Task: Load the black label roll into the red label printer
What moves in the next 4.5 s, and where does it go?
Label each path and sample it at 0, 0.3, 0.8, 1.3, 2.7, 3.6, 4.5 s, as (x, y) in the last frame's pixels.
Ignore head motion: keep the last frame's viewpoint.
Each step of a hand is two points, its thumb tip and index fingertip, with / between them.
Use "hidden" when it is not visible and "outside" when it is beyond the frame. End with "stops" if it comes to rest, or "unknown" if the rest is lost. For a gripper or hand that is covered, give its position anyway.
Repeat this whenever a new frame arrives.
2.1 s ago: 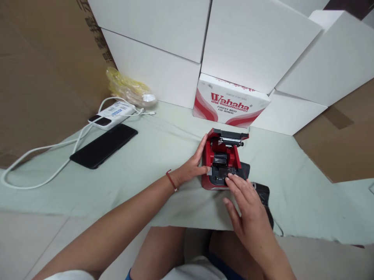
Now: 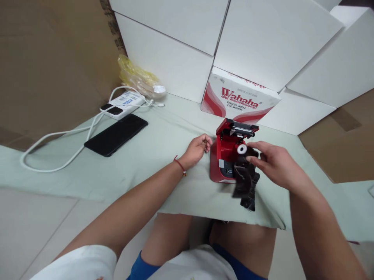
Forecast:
black label roll: (244, 191) (244, 191) (244, 191) (244, 191) (244, 191) (244, 191) (253, 176)
black label roll: (245, 153) (230, 150) (227, 152) (229, 152) hidden (231, 151) (269, 181)
left hand: (206, 148)/(210, 144) (207, 150)/(210, 146) (207, 149)/(211, 147) (222, 119)/(228, 120) (224, 165)/(216, 130) (223, 162)/(219, 130) (223, 161)/(219, 130)
right hand: (248, 156)/(242, 148) (234, 152)/(229, 146) (238, 165)/(232, 156) (230, 189)/(229, 170) (233, 191)/(231, 172) (236, 156)/(233, 151) (253, 177)/(249, 171)

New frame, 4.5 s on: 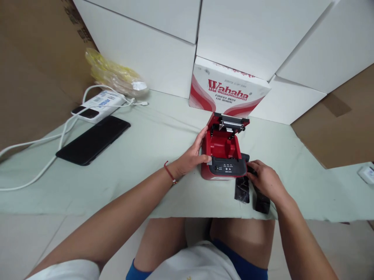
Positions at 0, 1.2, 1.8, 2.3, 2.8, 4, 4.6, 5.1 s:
black label roll: (247, 171) (219, 149) (220, 149) (220, 149) hidden (222, 148) (254, 171) (249, 171)
black label roll: (261, 191) (261, 191) (261, 191) (261, 191) (261, 191) hidden hidden (261, 171)
left hand: (213, 158)/(208, 126) (212, 159)/(208, 127) (211, 143)/(205, 122) (219, 129)/(222, 119) (210, 160)/(219, 158) (211, 161)/(208, 130) stops
right hand: (248, 171)/(244, 166) (224, 149)/(220, 146) (223, 184)/(221, 166) (228, 190)/(226, 171) (229, 191)/(226, 171) (224, 149)/(219, 143) (253, 171)/(250, 168) (262, 172)/(259, 166)

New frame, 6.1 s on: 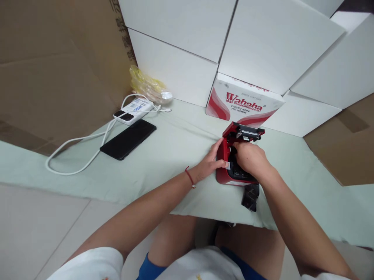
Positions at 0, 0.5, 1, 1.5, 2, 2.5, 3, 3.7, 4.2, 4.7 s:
red label printer with black lid: (236, 158) (236, 158) (239, 159) (241, 158) (244, 161) (242, 159) (238, 159) stops
black label roll: (252, 191) (252, 191) (252, 191) (252, 191) (252, 191) (252, 191) (252, 191) (252, 191) (252, 191) (263, 181)
black label roll: (235, 153) (235, 156) (236, 155) (236, 155) (236, 155) (236, 155) (236, 155) (236, 153) (271, 181) (272, 179)
left hand: (227, 164)/(224, 137) (227, 164)/(225, 137) (226, 163)/(224, 138) (240, 132)/(238, 120) (235, 147)/(239, 154) (233, 165)/(236, 147) (231, 166)/(222, 133) (230, 163)/(225, 133) stops
right hand: (239, 154)/(233, 150) (242, 177)/(235, 165) (237, 188)/(236, 167) (239, 191)/(235, 174) (239, 196)/(235, 176) (241, 192)/(236, 176) (242, 192)/(236, 177) (240, 157)/(236, 151) (275, 179)/(270, 176) (267, 183)/(260, 178)

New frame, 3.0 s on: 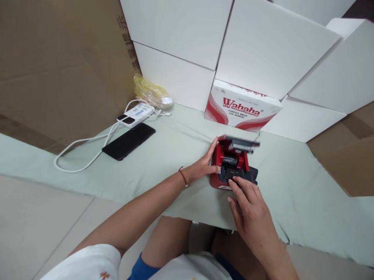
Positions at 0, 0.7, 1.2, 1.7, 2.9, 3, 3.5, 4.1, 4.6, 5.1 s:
black label roll: (256, 183) (256, 183) (256, 183) (257, 187) (230, 160) stops
black label roll: (230, 160) (231, 158) (268, 188) stops
left hand: (223, 170)/(217, 137) (223, 167)/(220, 137) (222, 167)/(221, 137) (222, 167)/(222, 137) (223, 166)/(221, 137) (222, 167)/(220, 138) (224, 132)/(229, 124) (223, 167)/(231, 165) (225, 170)/(227, 142) (223, 169)/(219, 137)
right hand: (232, 198)/(227, 182) (234, 162)/(232, 155) (271, 186)/(267, 182) (261, 190)/(255, 185) (235, 183)/(231, 170) (233, 192)/(230, 177) (234, 196)/(230, 179) (236, 200)/(231, 181) (235, 201)/(231, 181) (239, 187)/(236, 172)

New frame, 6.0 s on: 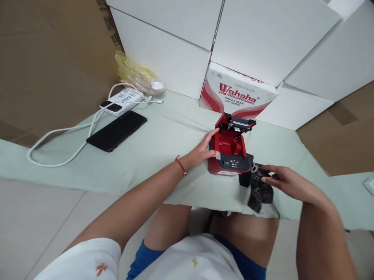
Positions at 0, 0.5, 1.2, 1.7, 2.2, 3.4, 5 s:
black label roll: (259, 173) (245, 177) stops
black label roll: (260, 169) (260, 169) (233, 146) (228, 144) (227, 146) hidden (270, 167)
left hand: (218, 153)/(219, 128) (218, 154)/(219, 128) (219, 154)/(217, 125) (219, 155)/(218, 125) (221, 150)/(215, 121) (223, 158)/(230, 156) (219, 151)/(219, 127)
right hand: (262, 175)/(256, 170) (261, 168)/(257, 162) (239, 149)/(232, 141) (231, 148)/(226, 139) (232, 182)/(227, 166) (231, 185)/(227, 167) (272, 165)/(272, 164)

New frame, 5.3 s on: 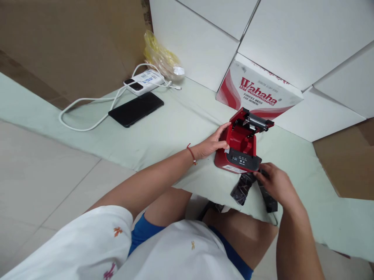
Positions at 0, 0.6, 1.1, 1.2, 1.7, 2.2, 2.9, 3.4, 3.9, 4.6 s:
black label roll: (254, 175) (245, 144) (238, 138) (238, 139) (238, 144) (238, 144) (238, 144) (238, 144) (238, 139) (267, 176)
left hand: (229, 148)/(232, 124) (229, 147)/(232, 123) (229, 148)/(232, 124) (229, 148)/(232, 124) (229, 146)/(235, 124) (243, 121)/(248, 120) (230, 153)/(236, 148) (228, 152)/(233, 120) (228, 151)/(233, 125) (227, 149)/(232, 124)
right hand: (256, 171)/(253, 167) (251, 147)/(247, 136) (238, 143)/(235, 133) (237, 144)/(235, 132) (233, 180)/(234, 159) (235, 182)/(236, 160) (235, 183)/(235, 161) (234, 183)/(234, 162) (238, 143)/(235, 137) (269, 177)/(266, 174)

